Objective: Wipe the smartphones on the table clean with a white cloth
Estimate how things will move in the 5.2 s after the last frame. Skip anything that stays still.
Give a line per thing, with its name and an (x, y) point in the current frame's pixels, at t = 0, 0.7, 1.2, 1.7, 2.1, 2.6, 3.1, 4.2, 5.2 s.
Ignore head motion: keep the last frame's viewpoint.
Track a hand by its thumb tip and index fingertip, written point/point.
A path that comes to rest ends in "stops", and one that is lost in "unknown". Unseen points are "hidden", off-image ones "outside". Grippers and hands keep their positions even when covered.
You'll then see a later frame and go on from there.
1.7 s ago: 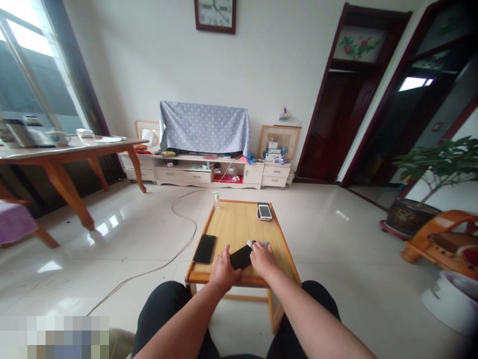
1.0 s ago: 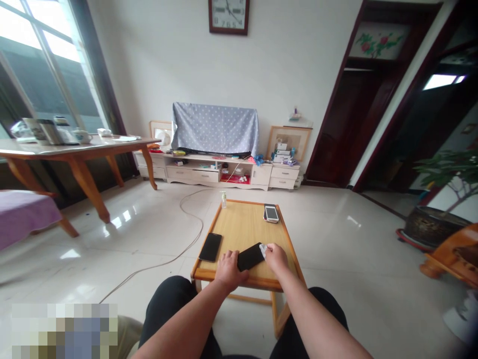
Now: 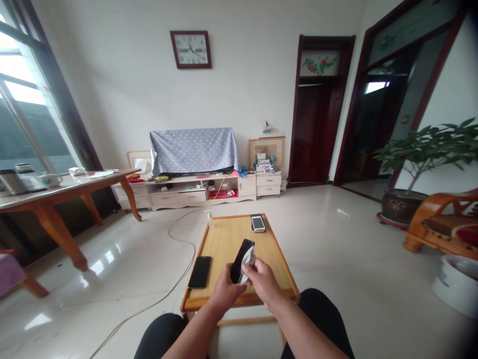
blue-purple smartphone: (241, 260) (261, 269) (250, 247) (246, 256) (242, 263) (239, 266) (238, 270) (239, 261) (237, 259)
white cloth: (247, 262) (267, 244) (251, 264) (253, 247) (251, 260) (244, 261) (249, 247) (224, 271) (225, 275)
left hand: (245, 286)/(239, 268) (262, 306)/(263, 280) (239, 258)/(264, 260) unknown
right hand: (244, 265)/(244, 266) (272, 237)/(261, 237) (248, 276)/(253, 251) (242, 262)/(251, 235) (258, 254)/(253, 242) (248, 258)/(242, 256) (249, 251)/(245, 251) (232, 271)/(224, 268) (229, 276)/(223, 279)

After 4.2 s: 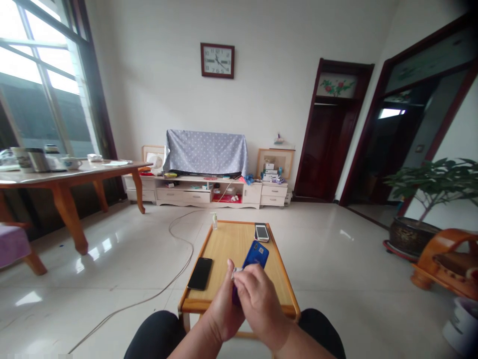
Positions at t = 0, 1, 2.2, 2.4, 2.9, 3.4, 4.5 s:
blue-purple smartphone: (252, 265) (250, 263) (242, 262) (240, 266) (238, 267) (248, 261) (252, 266)
white cloth: (238, 272) (238, 276) (247, 288) (243, 296) (244, 294) (241, 283) (249, 262)
left hand: (234, 264)/(258, 275) (235, 263)/(256, 275) (232, 256)/(254, 260) (231, 257)/(254, 264) (231, 259)/(252, 266) (231, 263)/(250, 261) (245, 267)/(260, 269)
right hand: (246, 273)/(238, 269) (242, 277)/(236, 280) (254, 286)/(250, 285) (248, 297)/(242, 296) (250, 299)/(243, 300) (242, 287)/(245, 290) (256, 261)/(255, 263)

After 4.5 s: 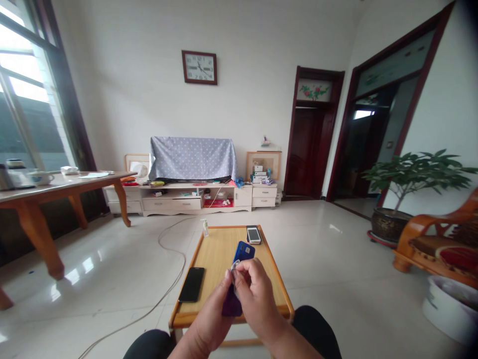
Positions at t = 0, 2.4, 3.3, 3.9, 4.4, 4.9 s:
blue-purple smartphone: (239, 271) (220, 275) (209, 294) (210, 287) (222, 289) (226, 292)
white cloth: (235, 268) (198, 306) (210, 276) (225, 294) (235, 323) (255, 276)
left hand: (232, 273)/(248, 273) (204, 274)/(222, 267) (206, 277)/(216, 273) (203, 272)/(217, 274) (210, 285)/(206, 256) (214, 305)/(224, 274)
right hand: (241, 267)/(242, 269) (207, 325)/(200, 306) (217, 287)/(208, 270) (228, 293)/(224, 285) (234, 288)/(233, 296) (251, 266)/(253, 270)

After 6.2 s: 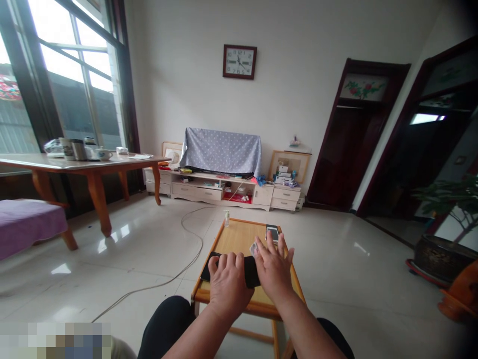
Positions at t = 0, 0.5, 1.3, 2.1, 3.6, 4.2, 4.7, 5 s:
blue-purple smartphone: (246, 272) (243, 270) (256, 276) (254, 281) (271, 273) (262, 276) (255, 285) (252, 278)
white cloth: (255, 249) (256, 255) (270, 252) hidden (284, 281) hidden hidden hidden
left hand: (245, 279)/(244, 262) (240, 279)/(238, 261) (249, 287)/(248, 264) (252, 286)/(255, 271) (257, 301)/(267, 257) (258, 299)/(261, 266) (251, 301)/(259, 261) (248, 297)/(254, 259)
right hand: (256, 257)/(254, 242) (258, 265)/(254, 249) (271, 258)/(269, 245) (260, 283)/(254, 263) (281, 268)/(275, 266) (263, 299)/(257, 274) (262, 290)/(253, 269) (258, 295)/(249, 273)

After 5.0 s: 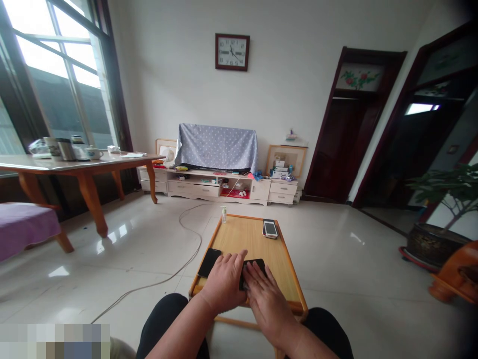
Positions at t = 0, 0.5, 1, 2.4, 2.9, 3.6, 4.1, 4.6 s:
blue-purple smartphone: (246, 273) (250, 260) (244, 252) (270, 223) stops
black smartphone: (208, 263) (208, 263) (208, 263) hidden (238, 254) (240, 259) stops
white cloth: hidden (269, 257) hidden (271, 231) (258, 244) (249, 252) (239, 257) (248, 248)
left hand: (242, 293)/(249, 254) (246, 273)/(243, 247) (256, 248)/(248, 251) unknown
right hand: (252, 291)/(243, 269) (272, 255)/(269, 249) (250, 271)/(251, 281) (274, 224)/(271, 230) (261, 237)/(258, 241) (250, 257)/(247, 251) (241, 262)/(238, 256) (245, 255)/(243, 249)

